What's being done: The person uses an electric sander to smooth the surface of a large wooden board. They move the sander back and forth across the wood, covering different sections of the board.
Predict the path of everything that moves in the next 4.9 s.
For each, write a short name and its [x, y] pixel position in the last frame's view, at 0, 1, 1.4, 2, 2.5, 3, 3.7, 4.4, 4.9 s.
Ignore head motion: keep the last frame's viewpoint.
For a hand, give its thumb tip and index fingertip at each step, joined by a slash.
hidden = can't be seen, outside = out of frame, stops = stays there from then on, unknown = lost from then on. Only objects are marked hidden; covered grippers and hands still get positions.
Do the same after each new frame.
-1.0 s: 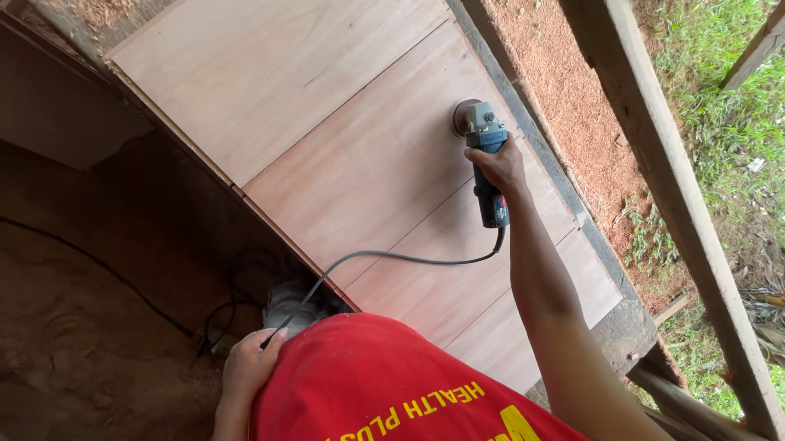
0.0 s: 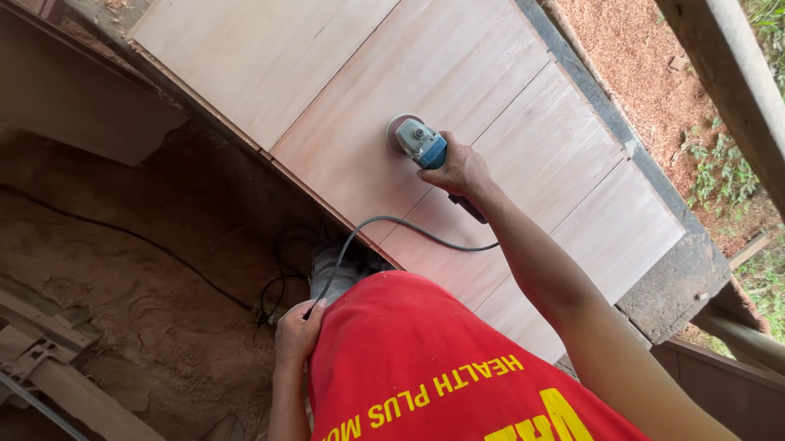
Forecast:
blue electric sander: [432, 157] [453, 126] [524, 64] [522, 74] [515, 72] [558, 92] [442, 185] [492, 105] [383, 182]
sander power cord: [368, 222] [346, 250] [382, 249] [390, 210] [390, 213] [389, 203] [379, 233] [377, 226] [355, 223]
left hand: [322, 301]/[317, 300] [291, 309]/[285, 314] [295, 298]/[291, 301] [308, 291]/[301, 293] [305, 289]/[300, 292] [308, 290]/[301, 289] [316, 304]/[309, 304] [310, 305]/[308, 305] [305, 305]/[303, 308]
right hand: [423, 174]/[435, 139] [440, 137]/[460, 109] [509, 62]/[542, 50] [505, 77]/[538, 61] [499, 75]/[529, 58] [542, 82]/[574, 74] [428, 200]/[444, 166] [473, 110]/[493, 91] [379, 202]/[383, 163]

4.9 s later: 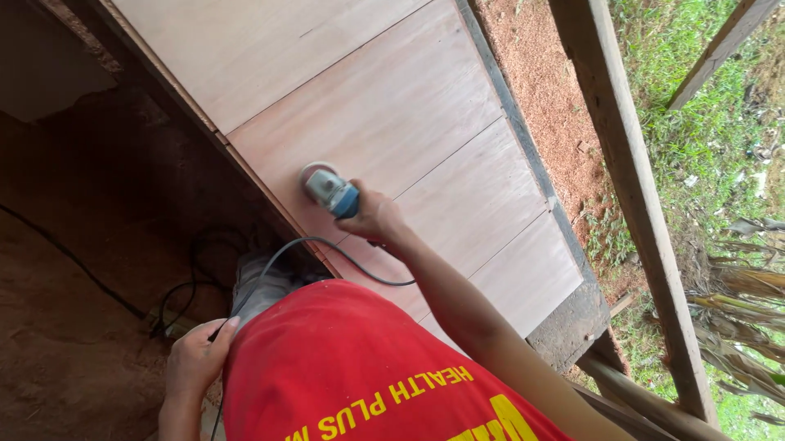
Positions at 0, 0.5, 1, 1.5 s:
blue electric sander: [347, 203] [421, 197] [463, 177] [503, 150]
sander power cord: [307, 239] [340, 263] [362, 264] [355, 245]
left hand: [234, 319]/[228, 323] [250, 320]/[246, 324] [265, 319]/[261, 324] [269, 325]/[265, 324]
right hand: [340, 222]/[351, 185] [406, 208]/[421, 184] [447, 182]/[465, 164] [488, 145]/[497, 140]

